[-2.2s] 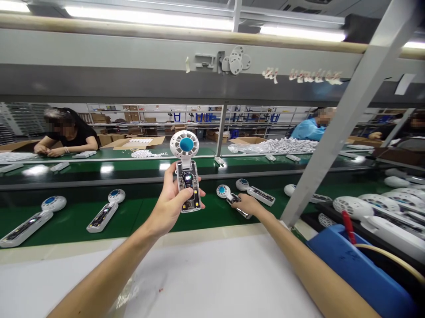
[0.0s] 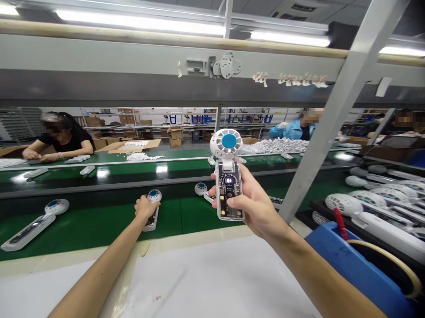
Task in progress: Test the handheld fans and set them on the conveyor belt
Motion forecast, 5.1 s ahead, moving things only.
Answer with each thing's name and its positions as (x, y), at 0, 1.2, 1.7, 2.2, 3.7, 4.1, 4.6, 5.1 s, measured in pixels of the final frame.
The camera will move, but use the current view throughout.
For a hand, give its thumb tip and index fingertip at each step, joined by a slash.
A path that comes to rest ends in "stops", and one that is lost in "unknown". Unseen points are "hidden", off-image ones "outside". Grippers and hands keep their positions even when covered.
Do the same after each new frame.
white handheld fan: (153, 210) outside stops
white handheld fan: (228, 175) (236, 178) (249, 183) (264, 188) (200, 204) stops
white handheld fan: (205, 193) (205, 193) (205, 193) (162, 203) (139, 194) (159, 177) (175, 177) (180, 180)
white handheld fan: (276, 201) (276, 201) (276, 201) (276, 201) (197, 205) (212, 176) (216, 182) (213, 186)
left hand: (159, 201)/(149, 195) (169, 206)/(169, 203) (170, 202)/(167, 202) (171, 200)/(162, 203) (159, 188)/(154, 186) (172, 184)/(169, 167) (188, 192)/(176, 166) (193, 197)/(181, 170)
right hand: (226, 198)/(223, 163) (233, 184)/(228, 170) unknown

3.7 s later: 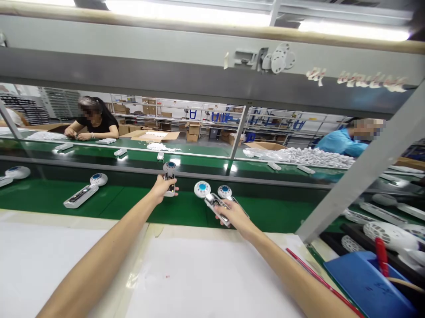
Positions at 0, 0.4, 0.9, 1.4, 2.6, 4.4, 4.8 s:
white handheld fan: (170, 178) (196, 166) (219, 167) (222, 171) (210, 168) (172, 166) (182, 191)
white handheld fan: (212, 201) (238, 175) (248, 181) (246, 185) (244, 185) (276, 193) (233, 201)
left hand: (177, 178)/(172, 175) (197, 176)/(194, 159) (216, 186)/(204, 159) (220, 191)/(208, 163) (214, 191)/(204, 160) (189, 165)/(179, 157) (192, 190)/(188, 180)
right hand: (215, 205)/(216, 207) (239, 188)/(240, 176) (238, 197)/(241, 173) (237, 202)/(242, 170) (236, 199)/(240, 172) (263, 178)/(265, 181) (228, 196)/(230, 196)

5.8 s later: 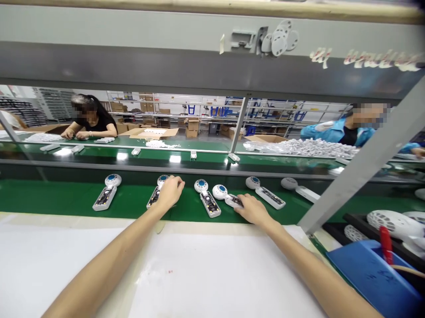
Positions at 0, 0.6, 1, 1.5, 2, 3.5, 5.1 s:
white handheld fan: (229, 198) (203, 192) (208, 184) (206, 169) (210, 168) (214, 172) hidden
white handheld fan: (266, 192) (266, 192) (243, 191) (242, 175) hidden hidden (372, 204)
left hand: (183, 184)/(183, 186) (206, 183)/(205, 188) (212, 188)/(204, 180) (218, 187)/(208, 164) (221, 191)/(210, 158) (225, 195)/(214, 162) unknown
right hand: (236, 209)/(237, 201) (240, 190)/(240, 186) (247, 205)/(251, 197) (244, 182)/(240, 183) (242, 197)/(246, 175) (243, 202)/(240, 172) (314, 191)/(311, 191)

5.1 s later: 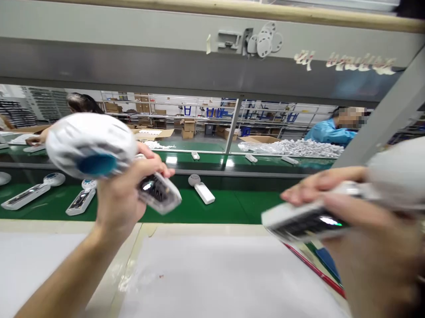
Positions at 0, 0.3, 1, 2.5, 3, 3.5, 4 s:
white handheld fan: hidden (167, 174) (163, 192) (117, 194) stops
white handheld fan: (345, 201) (255, 196) (238, 194) (193, 197) stops
white handheld fan: (202, 188) (202, 188) (202, 188) (151, 183) (152, 154) (162, 140) (178, 149)
white handheld fan: hidden hidden (307, 191) (307, 191) (307, 191) (307, 191) (261, 195)
right hand: (298, 189)/(295, 190) (239, 192)/(236, 189) (233, 198)/(232, 192) (257, 195)/(259, 193) (258, 195)/(260, 194) (264, 196)/(271, 190) (265, 202)/(272, 198)

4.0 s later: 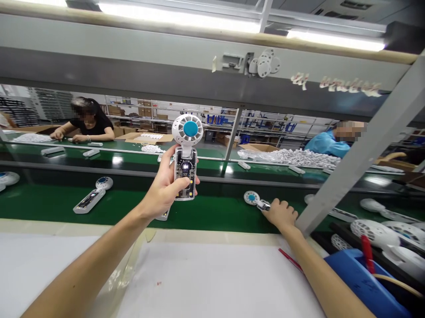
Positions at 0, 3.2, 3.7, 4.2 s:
white handheld fan: (186, 157) (214, 256) (210, 281) (211, 286)
left hand: (193, 177)/(180, 145) (233, 245)/(219, 214) (223, 282)/(220, 226) (214, 313)/(232, 245)
right hand: (264, 211)/(271, 207) (273, 196)/(270, 173) unknown

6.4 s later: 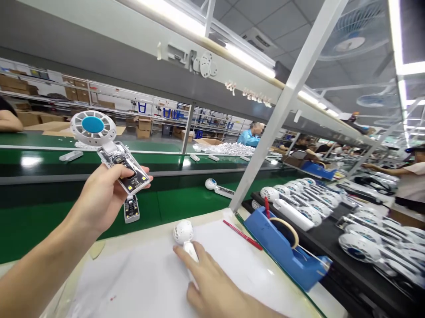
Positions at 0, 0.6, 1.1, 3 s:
white handheld fan: (188, 246) (227, 227) (227, 227) hidden
white handheld fan: (112, 154) (107, 151) (99, 154) (136, 172)
white handheld fan: (220, 188) (220, 188) (202, 190) (261, 147)
left hand: (135, 171)/(135, 165) (120, 159)/(114, 152) (109, 163)/(112, 146) (155, 178)/(139, 156)
right hand: (199, 289)/(176, 247) (228, 252)/(221, 234) (202, 190)/(204, 187) (207, 187)/(202, 154)

